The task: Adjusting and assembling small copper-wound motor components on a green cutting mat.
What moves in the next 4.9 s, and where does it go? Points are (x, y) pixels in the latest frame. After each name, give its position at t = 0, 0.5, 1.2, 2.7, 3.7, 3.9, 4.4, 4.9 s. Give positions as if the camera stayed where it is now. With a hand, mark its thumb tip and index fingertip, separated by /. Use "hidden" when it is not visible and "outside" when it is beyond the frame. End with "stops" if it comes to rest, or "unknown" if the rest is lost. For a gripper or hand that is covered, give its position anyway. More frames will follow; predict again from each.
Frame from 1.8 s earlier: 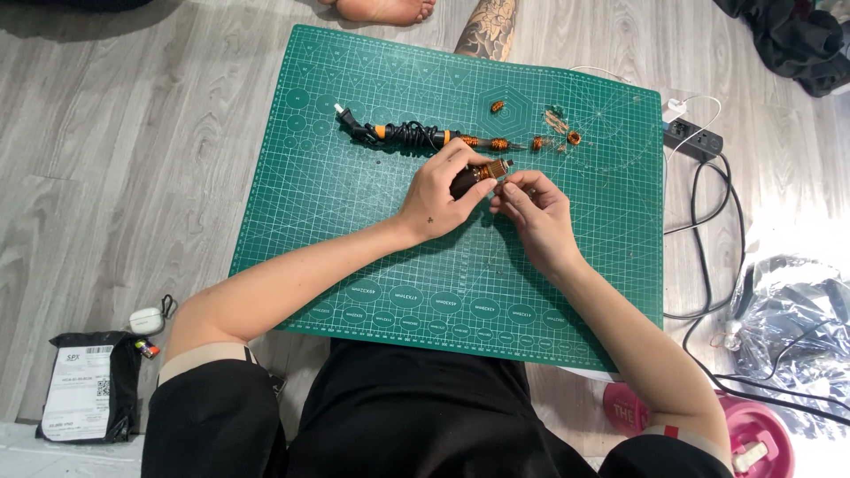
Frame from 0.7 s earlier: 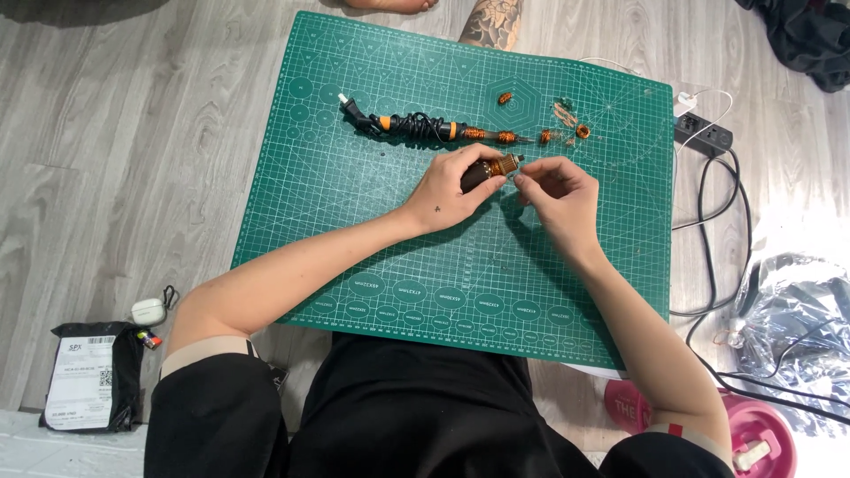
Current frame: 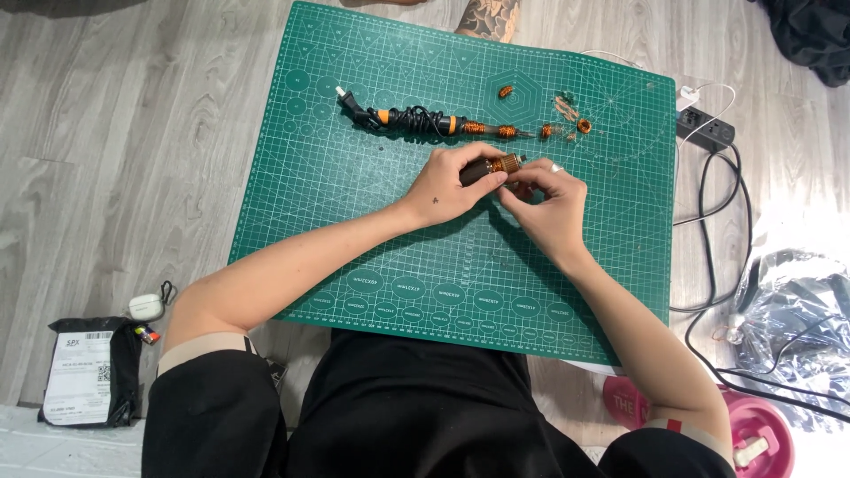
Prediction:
right hand: (496, 183)/(506, 178) (512, 187)/(507, 188) (496, 186)/(497, 178) (516, 178)/(518, 182) (524, 184)/(508, 166) (516, 181)/(508, 171) (508, 182)/(519, 163) (516, 182)/(526, 170)

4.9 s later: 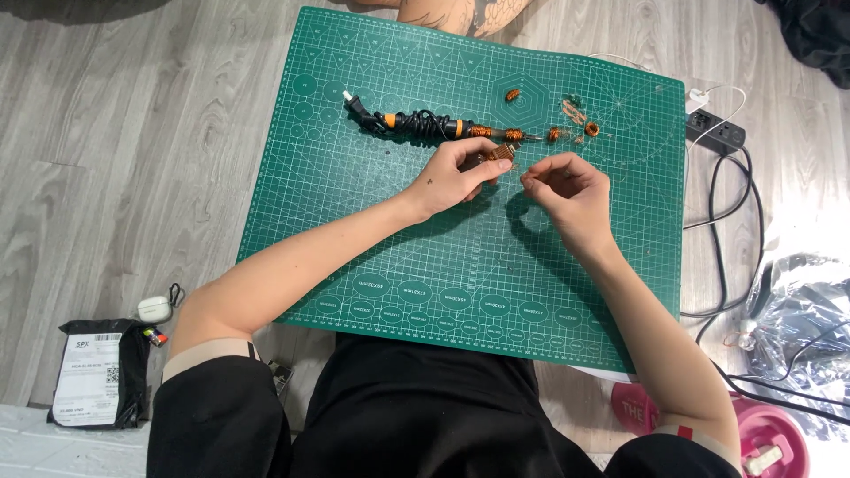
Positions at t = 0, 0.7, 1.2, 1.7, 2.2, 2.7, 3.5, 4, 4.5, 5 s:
dark-bodied copper-wound motor component: (493, 155) (479, 147) (475, 144) (480, 144) (480, 142) (478, 140) (478, 138) (479, 139) (495, 155) (503, 166)
small thin copper wire coil: (519, 173) (513, 175) (500, 161) (497, 165) (492, 166) hidden hidden (506, 194) hidden hidden
left hand: (503, 163)/(507, 164) (502, 166)/(499, 145) (495, 159)/(496, 138) (487, 163)/(501, 142) (487, 160)/(499, 141) (493, 152)/(498, 139) (493, 148)/(498, 146) (493, 147)/(498, 144) (512, 167)/(515, 156) (516, 178)/(520, 174)
right hand: (522, 183)/(532, 171) (513, 189)/(518, 171) (542, 183)/(519, 178) (549, 176)/(539, 179) (514, 195)/(526, 209) (513, 179)/(509, 185) (524, 186)/(533, 205) (535, 185)/(530, 193) (509, 189)/(514, 178) (529, 184)/(524, 184)

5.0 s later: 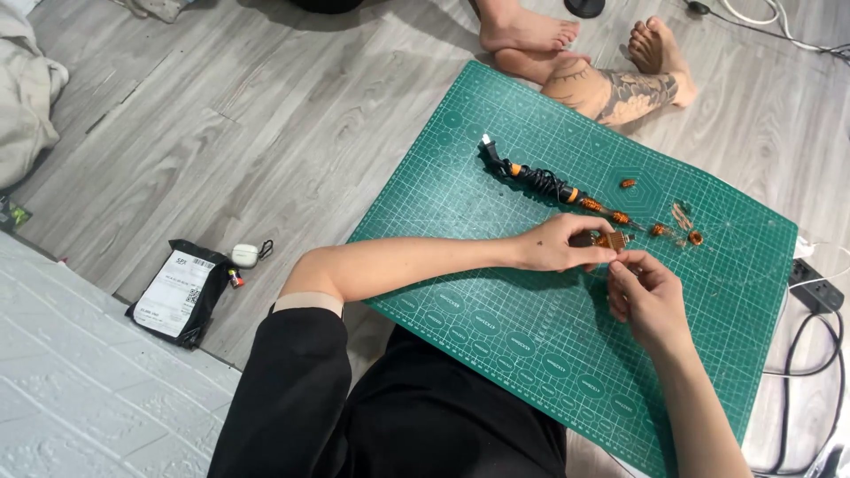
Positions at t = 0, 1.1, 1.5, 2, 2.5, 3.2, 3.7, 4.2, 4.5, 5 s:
dark-bodied copper-wound motor component: (600, 240) (598, 244) (603, 255) (594, 242) (595, 228) (581, 216) (577, 216) (589, 238) (582, 231) (576, 230)
small thin copper wire coil: hidden hidden hidden hidden hidden hidden hidden (611, 250) (599, 252) (591, 252)
left hand: (612, 254)/(614, 252) (605, 262)/(609, 252) (604, 268)/(597, 260) (612, 266)/(605, 259) (604, 243)/(600, 248) (592, 226)/(593, 204) (588, 226)/(589, 202) (609, 249)/(608, 221) (592, 240)/(609, 222) (586, 239)/(599, 223)
right hand: (616, 265)/(611, 263) (619, 267)/(621, 263) (618, 275)/(619, 267) (622, 268)/(616, 256) (612, 269)/(609, 258) (615, 267)/(618, 280) (647, 264)/(658, 293) (685, 248)/(689, 276) (664, 253)/(671, 268) (624, 262)/(633, 251)

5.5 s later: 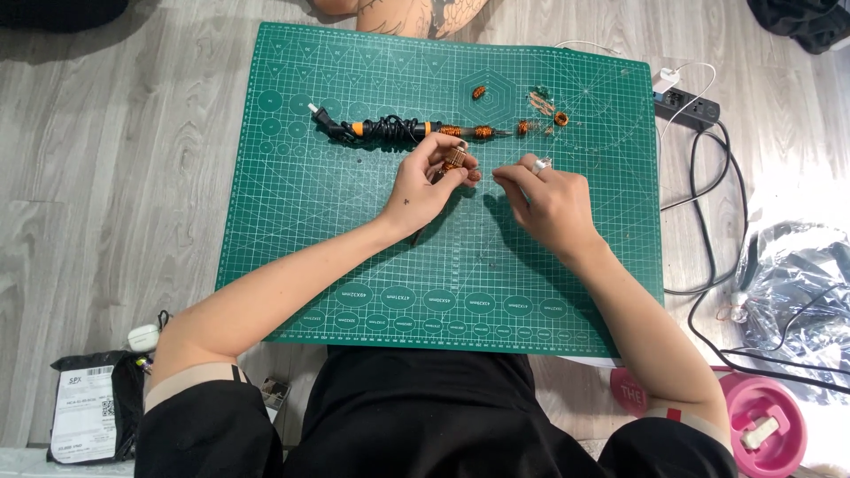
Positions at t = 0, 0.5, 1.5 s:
left hand: (464, 168)/(468, 144) (471, 182)/(478, 154) (475, 186)/(463, 153)
right hand: (505, 168)/(498, 173) (496, 170)/(498, 172) (486, 192)/(485, 191)

